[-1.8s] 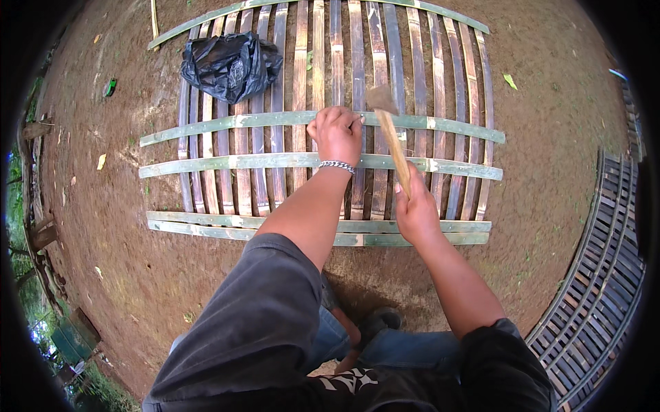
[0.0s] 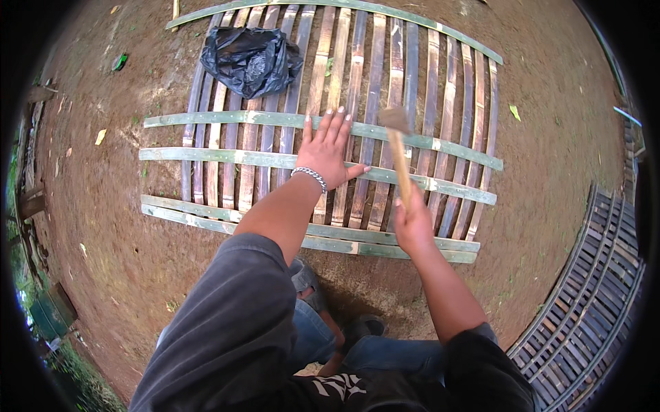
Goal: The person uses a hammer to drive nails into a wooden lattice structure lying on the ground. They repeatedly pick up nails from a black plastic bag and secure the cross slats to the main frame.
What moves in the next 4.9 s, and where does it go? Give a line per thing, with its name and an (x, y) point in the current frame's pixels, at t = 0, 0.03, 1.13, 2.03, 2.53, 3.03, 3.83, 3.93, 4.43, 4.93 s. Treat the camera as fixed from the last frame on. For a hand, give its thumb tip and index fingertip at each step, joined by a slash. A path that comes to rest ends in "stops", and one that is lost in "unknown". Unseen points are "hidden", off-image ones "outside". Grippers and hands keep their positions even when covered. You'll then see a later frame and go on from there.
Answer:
wooden-handled hatchet: (399, 157) (406, 154) (473, 148) (467, 154) (467, 153) (466, 152) (417, 159) (412, 160) (414, 160) (419, 160)
right hand: (400, 201)/(412, 179) (403, 200)/(415, 177) (448, 166)/(455, 163) (446, 163)/(451, 164) (445, 163)/(450, 162) (446, 164)/(449, 165) (424, 201)/(431, 177) stops

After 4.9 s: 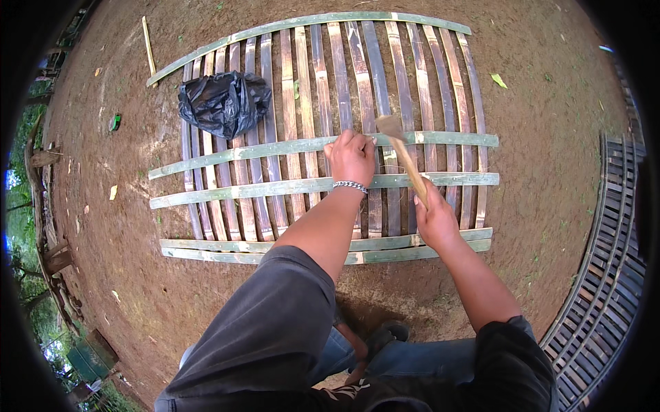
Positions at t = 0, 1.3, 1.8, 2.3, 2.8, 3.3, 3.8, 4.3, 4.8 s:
wooden-handled hatchet: (405, 159) (415, 161) (401, 160) (444, 154) (467, 149) stops
right hand: (419, 201)/(422, 177) (423, 196)/(426, 172) (417, 200)/(421, 176) (442, 192)/(448, 174) (450, 167)/(455, 165) (449, 167)/(454, 166) stops

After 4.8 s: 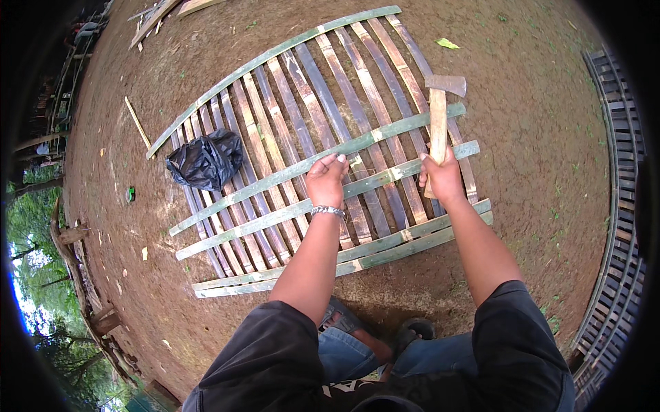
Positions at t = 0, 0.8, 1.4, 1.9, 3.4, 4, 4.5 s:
wooden-handled hatchet: (437, 128) (439, 129) (386, 159) (384, 159) (390, 152) (406, 137) (414, 121)
small metal nail: (336, 159) (348, 146) (351, 146) (352, 145) hidden hidden hidden
left hand: (340, 158)/(336, 155) (349, 147)/(346, 146) (352, 146)/(349, 147) (352, 146)/(349, 147) (367, 185)/(330, 147) unknown
right hand: (421, 155)/(427, 148) (422, 155)/(429, 148) (414, 190)/(405, 160) (412, 192)/(402, 161) (413, 188)/(406, 158) (413, 183)/(413, 153) (422, 159)/(427, 138)

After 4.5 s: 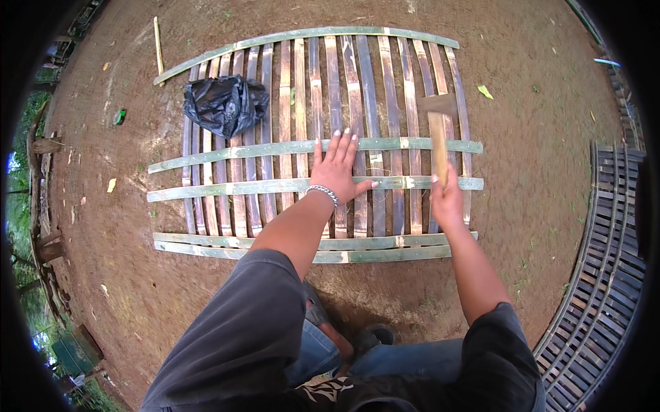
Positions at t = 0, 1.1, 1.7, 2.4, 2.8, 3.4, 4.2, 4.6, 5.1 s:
wooden-handled hatchet: (438, 144) (458, 142) (458, 143) (458, 143) (457, 143) (456, 141) (427, 169) (421, 169) (426, 165)
right hand: (434, 180)/(444, 163) (441, 157)/(448, 150) (441, 159)/(449, 150) (438, 160)/(448, 152) (438, 160)/(448, 152) (437, 160)/(447, 151) (434, 210)/(443, 181) (433, 209)/(438, 178) (434, 208)/(439, 177)

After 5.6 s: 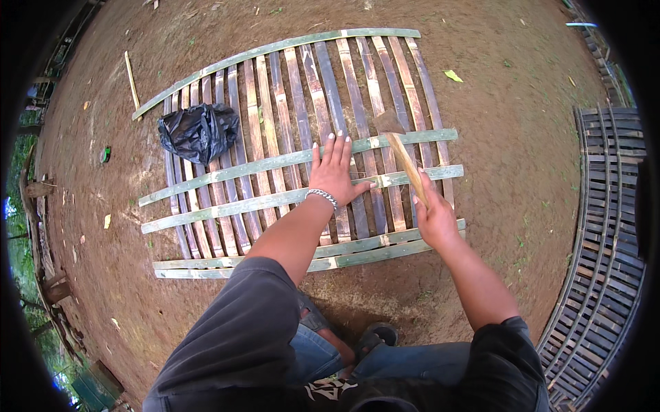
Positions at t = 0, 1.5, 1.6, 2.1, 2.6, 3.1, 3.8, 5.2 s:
wooden-handled hatchet: (404, 160) (420, 162) (394, 163) (407, 157) (388, 157) (390, 153) (430, 136) (405, 185)
right hand: (418, 200)/(421, 168) (412, 197)/(419, 171) (411, 199)/(415, 172) (419, 193)/(423, 168) (410, 192)/(410, 167) (413, 186)/(414, 165) (415, 151)/(419, 150) (394, 234)/(402, 208)

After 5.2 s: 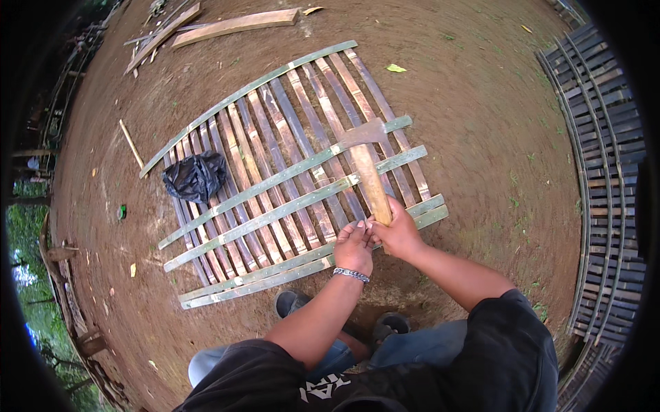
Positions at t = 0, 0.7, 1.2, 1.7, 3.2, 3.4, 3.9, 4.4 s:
wooden-handled hatchet: (369, 177) (420, 184) (402, 208) (379, 175) (372, 157) (371, 160) (375, 149) (385, 152)
small metal nail: (367, 224) (351, 173) (340, 143) (345, 145) (347, 146) (348, 145) (347, 145) hidden
left hand: (361, 221)/(360, 222) (396, 227)/(396, 225) (344, 143)/(340, 144) (346, 146)/(344, 144) (347, 147)/(346, 149) (347, 146)/(346, 147) (347, 147)/(346, 148) (330, 142)/(325, 135)
right hand: (370, 223)/(374, 198) (411, 229)/(419, 203) (387, 249)/(398, 226) (386, 210)/(390, 189) (387, 188)/(387, 164) (388, 192)/(387, 169) (389, 184)/(388, 161) (393, 187)/(396, 164)

